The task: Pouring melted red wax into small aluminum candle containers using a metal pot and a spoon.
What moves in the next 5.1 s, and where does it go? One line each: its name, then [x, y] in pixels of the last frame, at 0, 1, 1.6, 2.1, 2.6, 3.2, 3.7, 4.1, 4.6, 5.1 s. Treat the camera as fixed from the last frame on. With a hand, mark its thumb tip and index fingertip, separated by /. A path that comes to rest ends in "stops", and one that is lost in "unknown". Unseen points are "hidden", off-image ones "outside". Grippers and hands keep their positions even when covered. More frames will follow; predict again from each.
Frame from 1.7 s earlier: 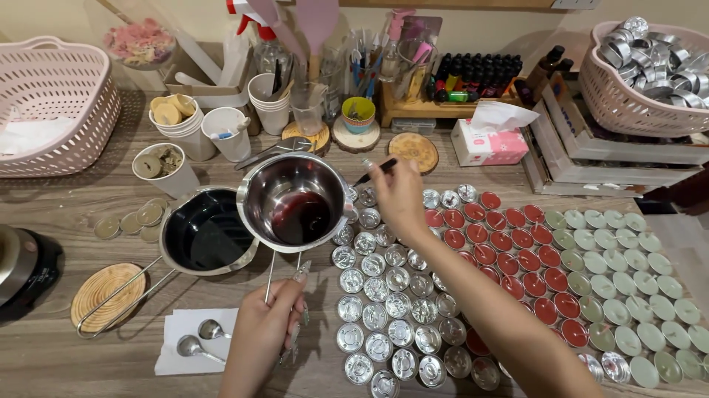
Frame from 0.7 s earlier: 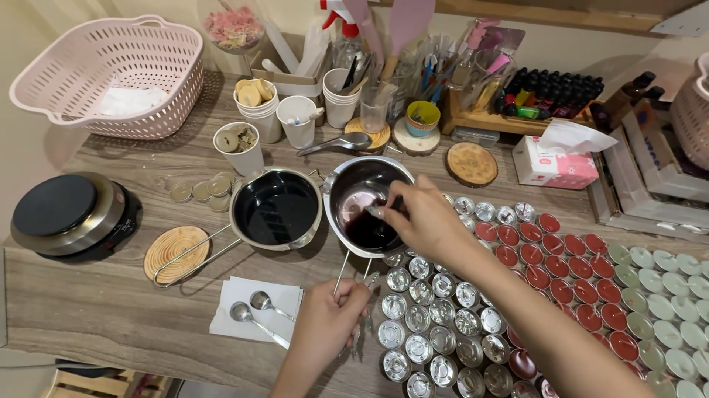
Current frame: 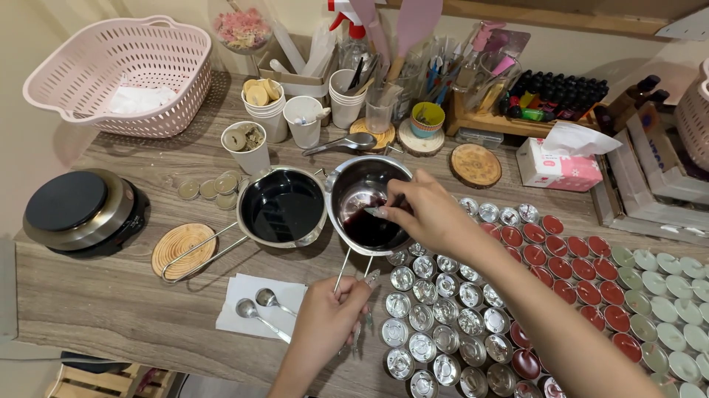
steel pot of red wax: [373, 205] [373, 205] [348, 156] [286, 145] [279, 155] [317, 178] [375, 226] stops
black tweezers: [393, 206] [401, 191] [440, 126] [410, 163] [397, 181] [429, 163] [406, 229] [431, 212] [399, 223] [402, 223]
left hand: [369, 285]/[365, 311] [368, 286]/[364, 313] [343, 235]/[335, 270] [284, 228]/[280, 261] [275, 247]/[273, 281] [306, 280]/[305, 308] [359, 328]/[354, 356] [364, 324]/[359, 355] [367, 323]/[361, 350] [368, 322]/[362, 350]
right hand: [383, 216]/[393, 203] [390, 197]/[402, 189] [423, 125]/[447, 126] [407, 163]/[417, 161] [390, 182]/[400, 178] [426, 153]/[442, 154] [395, 245]/[402, 230] [416, 219]/[433, 215] [383, 237]/[399, 225] [389, 231]/[403, 221]

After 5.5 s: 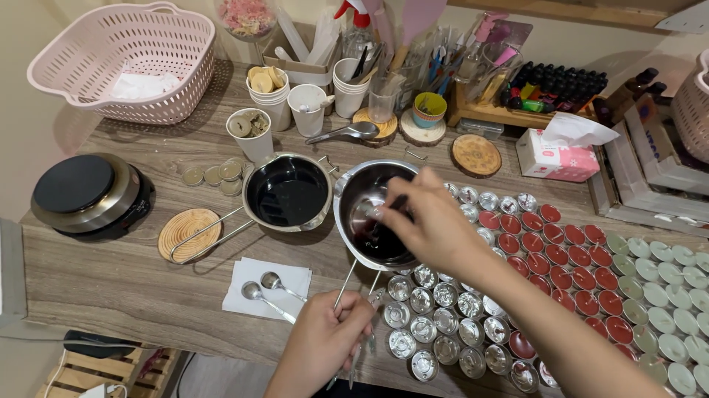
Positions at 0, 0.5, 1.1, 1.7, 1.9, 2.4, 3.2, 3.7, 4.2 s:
steel pot of red wax: [382, 214] [395, 210] [380, 204] [382, 204] [382, 204] [388, 208] [401, 216] [388, 208] [379, 203]
black tweezers: [397, 207] [462, 187] [512, 206] [507, 212] [506, 212] [538, 204] [434, 211] [488, 180] [482, 197]
left hand: [373, 306]/[367, 330] [381, 294]/[373, 324] [369, 284]/[363, 315] [368, 287]/[365, 314] [371, 284]/[364, 315] [371, 290]/[367, 318] [385, 302]/[380, 330] [374, 293]/[370, 320] [365, 287]/[360, 315]
right hand: [376, 220]/[389, 211] [454, 186]/[461, 194] [510, 202]/[521, 208] [502, 210]/[513, 218] [503, 211]/[512, 217] [529, 200]/[541, 208] [422, 216]/[434, 212] [475, 177]/[496, 188] [478, 186]/[488, 200]

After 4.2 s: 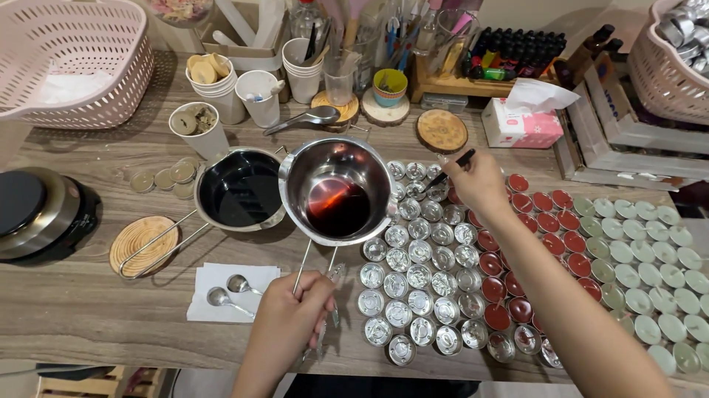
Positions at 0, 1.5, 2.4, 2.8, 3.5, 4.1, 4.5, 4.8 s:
steel pot of red wax: [337, 191] [333, 189] [333, 190] [331, 190] [346, 200] [345, 199] [349, 201] [350, 204]
black tweezers: [446, 172] [439, 166] [444, 167] [442, 171] [382, 198] [387, 187] [367, 197] [385, 189]
left hand: [330, 281]/[328, 310] [328, 283]/[328, 312] [329, 282]/[325, 313] [326, 283]/[325, 312] [335, 290]/[333, 322] [338, 290]/[336, 320] [339, 295]/[340, 319] [340, 297]/[337, 328]
right hand: [442, 162]/[453, 174] [434, 163]/[442, 157] [436, 163]/[450, 166] [438, 170]/[448, 167] [369, 213]/[380, 198] [375, 195]/[388, 187] [353, 209]/[363, 198] [377, 198]/[391, 189]

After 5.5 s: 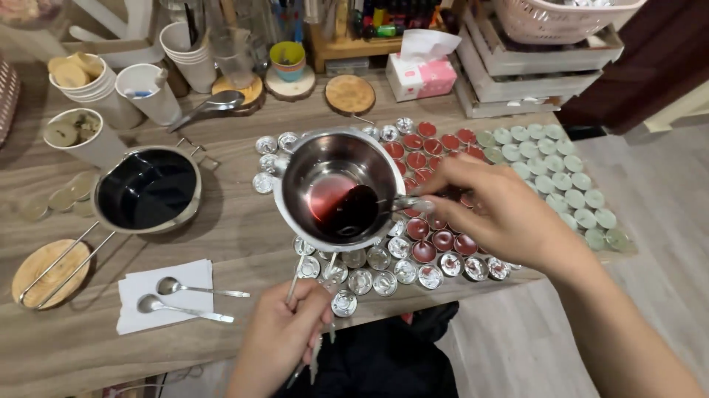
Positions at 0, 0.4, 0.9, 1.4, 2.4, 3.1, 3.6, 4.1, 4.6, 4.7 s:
steel pot of red wax: [339, 190] [301, 215] outside outside outside outside outside outside outside outside
steel pot of black wax: [147, 189] [147, 189] [147, 189] [147, 189] [147, 189] [147, 189] [174, 175] outside outside outside
black tweezers: [419, 199] [446, 176] [176, 312] [161, 311] [229, 260] [249, 257] stops
left hand: [326, 290]/[324, 320] [298, 322]/[305, 351] outside outside outside outside outside outside outside outside
right hand: [430, 203]/[429, 192] [438, 182]/[436, 188] [178, 315]/[181, 309] [161, 308]/[167, 307] [229, 266]/[230, 242] [116, 253]/[101, 260] [173, 242]/[157, 265] outside outside outside

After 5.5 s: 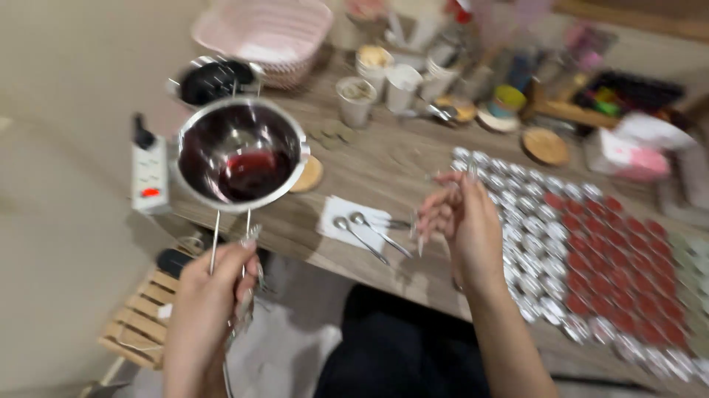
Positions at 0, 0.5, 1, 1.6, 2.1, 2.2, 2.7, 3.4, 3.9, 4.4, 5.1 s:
steel pot of red wax: [240, 154] [408, 191] [431, 200] [444, 150] [430, 146] [429, 149] [415, 139] [376, 202] [340, 201] [326, 198] [339, 181]
small metal spoon: [360, 240] [360, 240] [360, 240] [360, 240] [360, 240] [360, 240] [360, 240] [360, 240] [360, 240] [395, 258] [507, 276]
folded white tissue: [354, 223] [354, 223] [354, 223] [354, 223] [354, 223] [354, 223] [354, 223] [354, 223] [354, 223] [354, 223] [397, 244]
left hand: [246, 244]/[252, 273] [396, 286]/[392, 315] [413, 282]/[408, 309] [416, 217]/[409, 238] [401, 210]/[395, 229] [402, 209]/[395, 229] [393, 208]/[390, 229] [367, 275]/[364, 303] [334, 284]/[333, 313] [320, 273]/[321, 300] [324, 271]/[317, 295]
right hand: [472, 176]/[435, 180] [661, 296]/[605, 277] outside outside outside outside outside outside [388, 276]/[398, 257] [373, 280]/[378, 265] [441, 271]/[440, 255]

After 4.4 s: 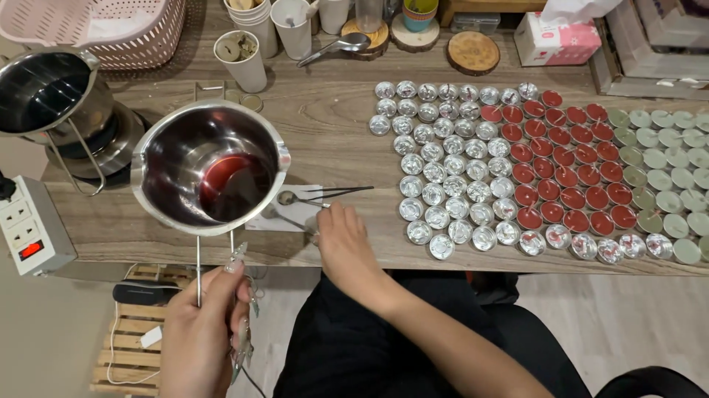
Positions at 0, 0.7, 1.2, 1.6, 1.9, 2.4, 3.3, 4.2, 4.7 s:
steel pot of red wax: [211, 167] [241, 137] [340, 129] [181, 139] [164, 157] [193, 139] [182, 144] stops
steel pot of black wax: [47, 93] [47, 93] [47, 93] [47, 93] [47, 93] [47, 93] [37, 83] outside outside
small metal spoon: [295, 223] [360, 203] [422, 190] [300, 232] [300, 235] [308, 233] [302, 231] [305, 234] [312, 236]
folded white tissue: [286, 209] [325, 195] [401, 185] [289, 217] [289, 217] [289, 217] [289, 217] [289, 217] [298, 222]
left hand: [233, 265]/[246, 296] [249, 255]/[251, 286] [325, 244]/[329, 280] [215, 252]/[228, 282] [185, 237]/[195, 261] [211, 200]/[214, 221] [37, 169]/[69, 189] outside/[1, 199] [302, 246]/[250, 212]
right hand: [319, 242]/[319, 224] [387, 210]/[383, 190] [469, 208]/[457, 202] [337, 241]/[327, 229] [330, 243]/[322, 232] [337, 242]/[331, 231] [336, 239]/[331, 231] [329, 245]/[329, 236] [338, 245]/[343, 244]

